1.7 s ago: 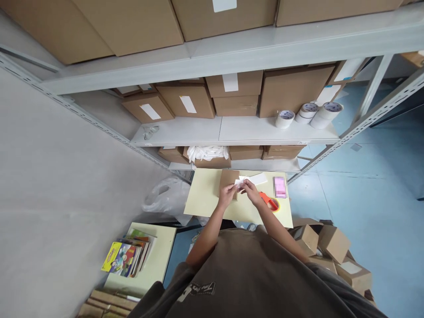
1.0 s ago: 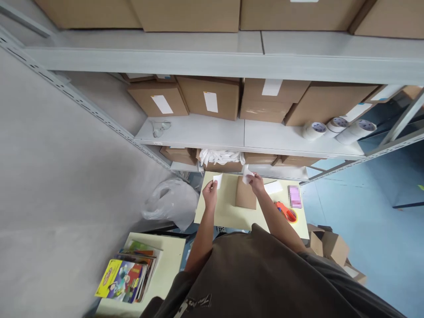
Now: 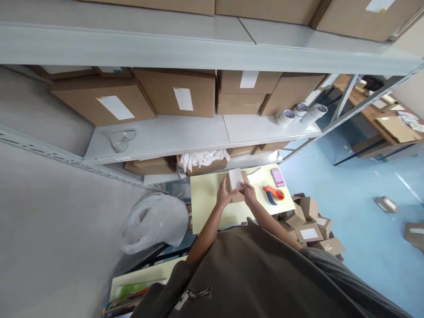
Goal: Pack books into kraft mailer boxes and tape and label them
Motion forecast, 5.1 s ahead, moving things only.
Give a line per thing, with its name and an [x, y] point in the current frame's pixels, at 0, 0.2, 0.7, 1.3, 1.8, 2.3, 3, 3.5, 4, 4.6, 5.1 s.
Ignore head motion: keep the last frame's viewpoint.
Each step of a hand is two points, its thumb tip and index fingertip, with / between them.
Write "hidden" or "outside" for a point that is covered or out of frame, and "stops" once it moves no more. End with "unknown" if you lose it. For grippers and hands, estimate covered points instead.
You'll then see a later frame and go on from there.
small kraft mailer box: [237, 187] [237, 187] [237, 187] [237, 187] [236, 184] [223, 185] [252, 174] [330, 218] [345, 249] [322, 244] [322, 244]
white shipping label: [236, 179] [238, 182] [242, 185] [242, 185] [242, 186] hidden hidden hidden hidden hidden hidden
left hand: [238, 189]/[231, 181] [236, 185]/[235, 191] [238, 190]/[238, 193] [240, 187]/[237, 184] [242, 186]/[238, 178] [227, 196]/[216, 189] [258, 190]/[247, 177] [348, 233]/[338, 217] [373, 249]/[366, 234] [346, 223]/[338, 210] [280, 192]/[275, 181]
right hand: [240, 182]/[240, 184] [242, 184]/[242, 186] [245, 188]/[247, 184] [245, 188]/[244, 182] [244, 197]/[245, 188] [234, 193]/[233, 193] [268, 193]/[266, 186] [352, 240]/[350, 234] [389, 286]/[384, 283] [374, 239]/[370, 231] [301, 194]/[299, 185]

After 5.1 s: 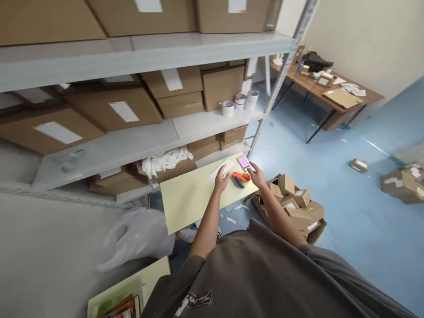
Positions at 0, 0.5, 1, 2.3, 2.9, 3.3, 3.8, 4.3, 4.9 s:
orange and blue tape dispenser: [241, 179] [241, 179] [241, 178] [226, 156] [214, 126] [209, 124] [213, 123] [217, 122] [217, 122]
left hand: [230, 172]/[227, 165] [228, 172]/[225, 166] [233, 179]/[231, 174] [199, 147]/[203, 149] [198, 145]/[182, 136] [197, 149]/[189, 142] [191, 148]/[183, 144] [165, 192]/[154, 191] outside
right hand: [248, 168]/[248, 162] [239, 170]/[240, 163] [237, 183]/[239, 180] [221, 161]/[225, 155] [216, 128]/[216, 122] [212, 124]/[213, 121] [210, 124]/[206, 115] [185, 150]/[176, 145] [125, 271]/[109, 278]

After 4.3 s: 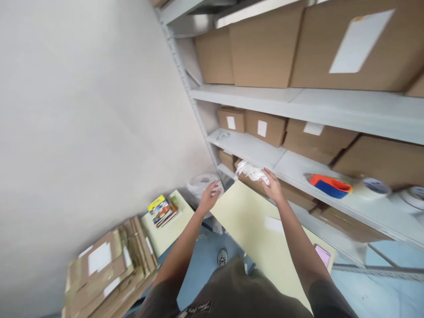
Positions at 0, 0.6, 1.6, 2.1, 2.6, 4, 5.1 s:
yellow cartoon-cover book: [160, 209] [160, 209] [162, 214] [153, 211] [173, 194] [262, 184] [270, 187]
left hand: [220, 189]/[220, 181] [155, 210]/[155, 205] unknown
right hand: [260, 179]/[260, 170] [182, 196]/[179, 191] [169, 217]/[167, 214] [161, 210]/[165, 204] [177, 197]/[183, 192] [249, 200]/[257, 191] [257, 206]/[266, 190]

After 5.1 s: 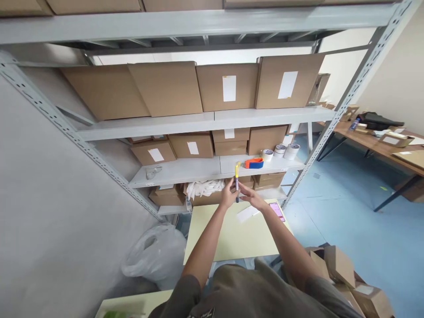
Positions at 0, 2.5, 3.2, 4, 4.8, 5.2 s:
orange and blue tape dispenser: [254, 163] [254, 163] [254, 163] [253, 164] [272, 233] [273, 231]
yellow cartoon-cover book: [237, 181] [200, 214] stops
left hand: [242, 191]/[236, 176] [203, 213]/[201, 207] [250, 182]/[246, 175] [228, 192]/[226, 186] [225, 218]/[224, 211] [228, 218]/[225, 212]
right hand: [240, 199]/[237, 184] [221, 212]/[224, 206] [259, 169]/[259, 162] [255, 169]/[253, 168] [273, 237]/[272, 233] [264, 224]/[264, 217]

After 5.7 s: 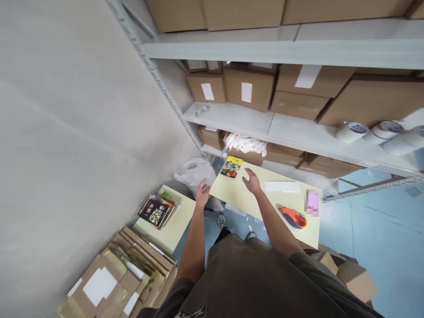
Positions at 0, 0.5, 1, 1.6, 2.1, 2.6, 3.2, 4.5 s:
clear bubble wrap sheet: hidden hidden hidden [193, 178] [183, 168] [187, 161] [230, 164] [245, 186]
left hand: [210, 185]/[207, 178] [184, 178]/[181, 174] [194, 180]/[194, 179] [185, 176]/[180, 171] [177, 172]/[178, 167] [174, 162]/[177, 159] [234, 174]/[231, 161] [192, 169]/[187, 165]
right hand: [243, 177]/[244, 169] [205, 171]/[204, 165] [195, 170]/[195, 166] [191, 173]/[190, 173] [184, 162]/[184, 161] [197, 154]/[199, 153] [236, 177]/[239, 175] [247, 187]/[247, 179]

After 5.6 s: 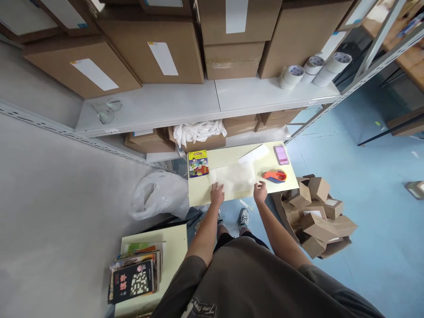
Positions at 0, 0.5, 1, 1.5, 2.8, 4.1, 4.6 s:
yellow cartoon-cover book: [198, 163] [198, 163] [197, 165] [180, 169] [217, 181] [223, 181] [206, 173]
clear bubble wrap sheet: [234, 180] [231, 182] [236, 179] [236, 179] [236, 179] [224, 182] [206, 174]
left hand: [225, 193]/[223, 185] [222, 192]/[220, 184] [195, 175]/[190, 171] [177, 178]/[175, 176] [212, 189]/[211, 189] [231, 202]/[237, 194] [204, 186]/[205, 181]

